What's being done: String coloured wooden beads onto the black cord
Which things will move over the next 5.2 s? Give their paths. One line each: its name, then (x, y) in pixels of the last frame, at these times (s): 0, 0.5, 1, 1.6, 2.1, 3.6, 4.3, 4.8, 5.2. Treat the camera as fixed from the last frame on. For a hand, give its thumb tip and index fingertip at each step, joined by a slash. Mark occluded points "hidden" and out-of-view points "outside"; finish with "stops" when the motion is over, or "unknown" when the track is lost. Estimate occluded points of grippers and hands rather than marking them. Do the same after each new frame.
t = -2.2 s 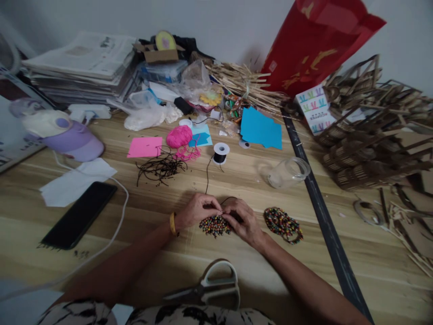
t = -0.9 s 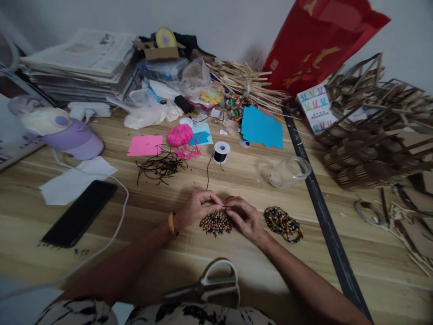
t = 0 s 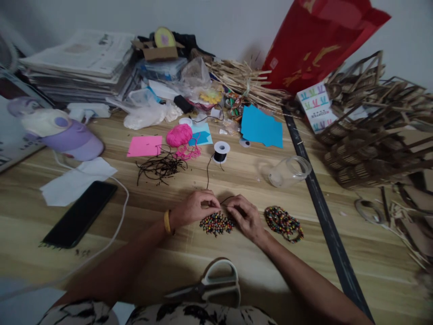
left hand: (220, 211)/(219, 212) (217, 221)/(218, 223) (219, 213)/(220, 215) (218, 210)/(220, 210) (219, 210)/(220, 208) stops

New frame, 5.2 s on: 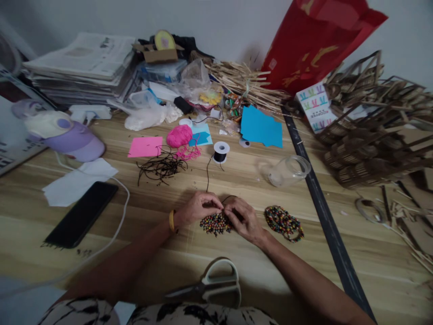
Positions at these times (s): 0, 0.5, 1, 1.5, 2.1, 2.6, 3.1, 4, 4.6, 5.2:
left hand: (221, 212)/(222, 211) (221, 212)/(222, 210) (223, 214)/(220, 211) (224, 212)/(222, 212) (224, 205)/(220, 206) (223, 203)/(219, 204) (221, 204)/(218, 206) (222, 205)/(221, 208) (220, 206)/(219, 208) (210, 210)/(210, 212)
right hand: (227, 212)/(226, 216) (227, 213)/(225, 217) (225, 213)/(225, 212) (225, 215)/(223, 213) (231, 211)/(228, 204) (243, 196)/(238, 197) (253, 188)/(244, 194) (228, 210)/(226, 209) stops

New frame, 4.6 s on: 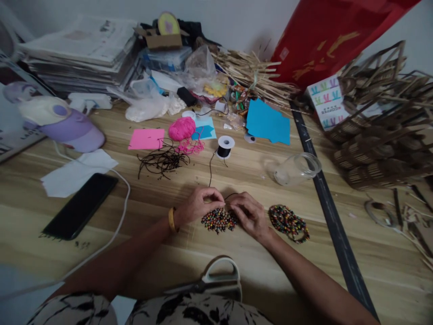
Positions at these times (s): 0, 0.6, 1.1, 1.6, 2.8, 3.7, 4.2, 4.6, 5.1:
left hand: (223, 203)/(222, 205) (212, 207)/(212, 208) (212, 208)/(212, 211) (216, 211)/(216, 214) (218, 211)/(217, 214) (220, 206)/(221, 204) stops

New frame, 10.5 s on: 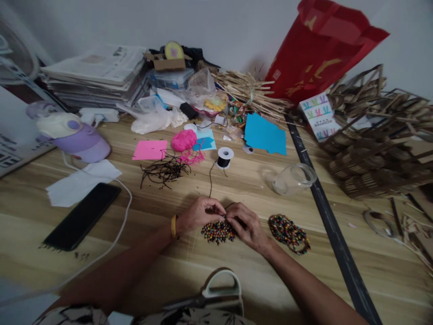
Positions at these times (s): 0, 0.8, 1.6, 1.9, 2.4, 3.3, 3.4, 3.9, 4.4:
left hand: (225, 220)/(224, 217) (225, 211)/(223, 212) (225, 211)/(225, 212) (224, 213)/(225, 213) (224, 213)/(225, 214) (223, 218)/(223, 221) (223, 218)/(222, 221) (221, 219)/(221, 222) (220, 211)/(223, 213)
right hand: (229, 220)/(226, 221) (231, 219)/(229, 216) (232, 215)/(229, 212) (231, 217)/(227, 216) (229, 217)/(225, 217) (235, 207)/(234, 210) (235, 207)/(235, 210) (235, 208)/(235, 211) (232, 211)/(230, 211)

